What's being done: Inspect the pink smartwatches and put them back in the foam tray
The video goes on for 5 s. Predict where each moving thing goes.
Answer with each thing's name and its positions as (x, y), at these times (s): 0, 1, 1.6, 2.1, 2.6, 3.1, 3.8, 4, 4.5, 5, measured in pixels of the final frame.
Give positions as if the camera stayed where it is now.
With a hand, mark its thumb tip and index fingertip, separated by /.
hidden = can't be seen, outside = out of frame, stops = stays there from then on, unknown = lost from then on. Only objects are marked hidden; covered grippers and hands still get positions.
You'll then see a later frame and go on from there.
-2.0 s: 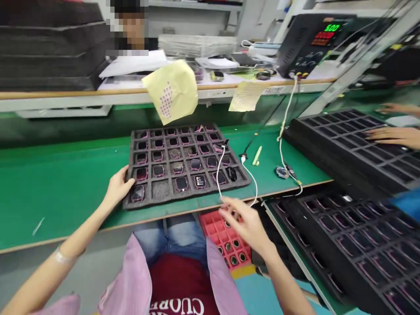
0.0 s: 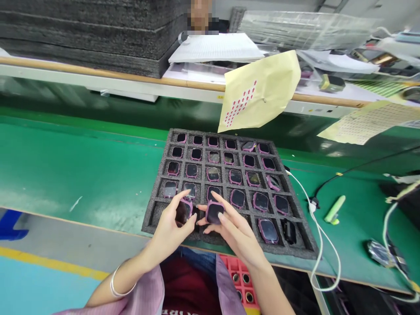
pink smartwatch: (184, 211) (189, 218) (188, 220) (191, 222) (190, 220) (189, 218) (194, 216) (193, 216) (191, 217) (184, 220)
pink smartwatch: (215, 213) (224, 221) (223, 221) (223, 221) (225, 220) (227, 221) (225, 216) (225, 217) (227, 218) (215, 221)
left hand: (193, 214)/(189, 190) (200, 222)/(197, 198) (198, 224)/(198, 200) (199, 227)/(201, 204) (200, 225)/(199, 204) (200, 222)/(197, 199) (191, 218)/(197, 199) (192, 219)/(199, 200) (193, 219)/(196, 200) (191, 224)/(192, 206)
right hand: (220, 215)/(213, 194) (232, 226)/(222, 207) (228, 227)/(220, 208) (228, 227)/(220, 208) (230, 227)/(222, 208) (232, 228)/(224, 207) (226, 221)/(222, 198) (227, 219)/(222, 198) (216, 231)/(223, 197) (244, 229)/(239, 220)

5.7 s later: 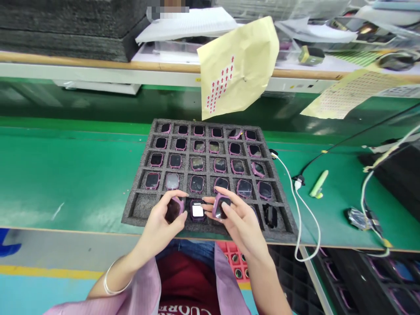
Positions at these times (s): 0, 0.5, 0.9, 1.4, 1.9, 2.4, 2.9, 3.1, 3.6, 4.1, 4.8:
pink smartwatch: (175, 209) (180, 214) (182, 213) (180, 214) (176, 223) (179, 219) (169, 250) (174, 223) (183, 212) (185, 212) (179, 216)
pink smartwatch: (221, 207) (214, 211) (215, 215) (218, 218) (222, 227) (220, 225) (230, 243) (218, 228) (213, 211) (214, 212) (212, 218)
left hand: (185, 211)/(185, 195) (192, 217)/(192, 196) (192, 215)/(194, 197) (190, 219)/(192, 201) (187, 223)/(189, 207) (189, 224)/(191, 204) (183, 246)/(184, 228) (187, 229)/(186, 208) (182, 211)/(189, 193) (186, 213)/(193, 196) (189, 222)/(191, 208)
right hand: (225, 202)/(219, 188) (224, 214)/(216, 198) (222, 215)/(215, 198) (224, 220)/(216, 201) (231, 230)/(221, 208) (228, 228)/(218, 208) (241, 248)/(227, 222) (229, 233)/(217, 212) (218, 212)/(213, 189) (217, 210)/(213, 191) (217, 226)/(215, 207)

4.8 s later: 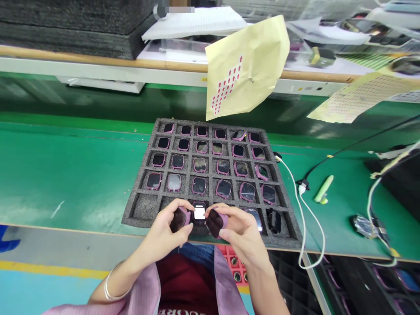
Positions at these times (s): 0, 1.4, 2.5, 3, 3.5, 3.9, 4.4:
pink smartwatch: (180, 219) (178, 222) hidden (186, 216) (189, 217) (188, 218) (183, 215)
pink smartwatch: (215, 222) (222, 234) (225, 236) (218, 219) (218, 219) (216, 219) (219, 216)
right hand: (220, 231)/(218, 211) (228, 245)/(220, 218) (231, 244)/(221, 219) (224, 214)/(215, 195) (222, 216)/(216, 196) (217, 222)/(217, 196) (224, 221)/(225, 198)

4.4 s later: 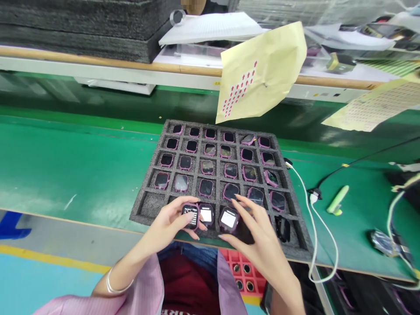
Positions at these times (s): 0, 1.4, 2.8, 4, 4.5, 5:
pink smartwatch: (190, 216) (201, 195) (192, 203) (193, 210) (200, 201) (204, 204)
pink smartwatch: hidden (250, 195) (248, 213) (258, 224) (239, 209) (239, 206)
left hand: (195, 212)/(200, 201) (214, 201)/(211, 191) (203, 206)/(197, 202) (207, 215)/(198, 207) (203, 200)/(209, 189) (203, 204)/(211, 187)
right hand: (231, 226)/(233, 203) (258, 196)/(244, 182) (255, 216)/(241, 197) (268, 235)/(255, 207) (243, 211)/(235, 188) (242, 207)/(238, 185)

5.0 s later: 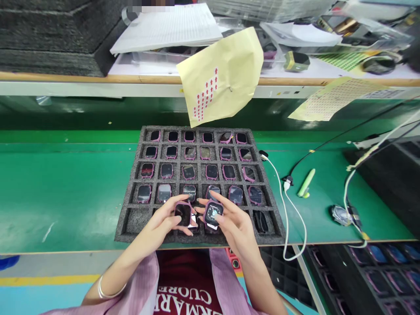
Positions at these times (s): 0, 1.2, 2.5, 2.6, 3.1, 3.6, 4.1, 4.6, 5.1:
pink smartwatch: (213, 214) (244, 220) stops
black smartwatch: (261, 221) (266, 224) (224, 217) (219, 218) (210, 222) (213, 218) (212, 217) (215, 217) (210, 216)
left hand: (181, 215)/(189, 196) (190, 219)/(188, 197) (190, 219)/(189, 195) (191, 219)/(189, 196) (187, 222)/(189, 213) (189, 221)/(190, 211) (189, 218)/(187, 211) (186, 219)/(183, 212) (186, 213)/(186, 200)
right hand: (217, 214)/(213, 190) (265, 222)/(264, 212) (232, 213)/(221, 198) (229, 213)/(217, 198) (218, 225)/(208, 203) (217, 222)/(209, 201) (217, 219)/(210, 200) (222, 221)/(213, 201) (215, 212)/(205, 194)

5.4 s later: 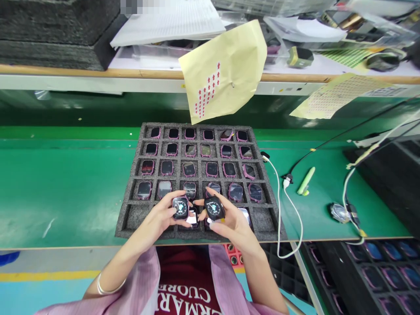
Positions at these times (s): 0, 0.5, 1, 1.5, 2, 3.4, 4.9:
pink smartwatch: (180, 207) (180, 209) (183, 214) (181, 212) (179, 212) (163, 218) hidden
black smartwatch: (213, 207) (212, 210) (211, 215) (214, 214) (229, 218) (262, 220) (262, 220)
pink smartwatch: (144, 190) (144, 190) (144, 190) (144, 190) (144, 190) (144, 188) (175, 211)
pink smartwatch: (255, 192) (255, 192) (255, 192) (255, 192) (255, 192) (290, 190) (206, 211)
left hand: (178, 206)/(187, 192) (177, 209)/(188, 195) (179, 219)/(191, 201) (182, 217)/(189, 199) (184, 210)/(188, 200) (151, 189)/(145, 186) (182, 215)/(185, 209)
right hand: (211, 221)/(208, 188) (202, 222)/(207, 194) (210, 210)/(207, 197) (219, 218)/(214, 193) (230, 228)/(231, 198) (290, 184)/(285, 183) (210, 214)/(202, 195)

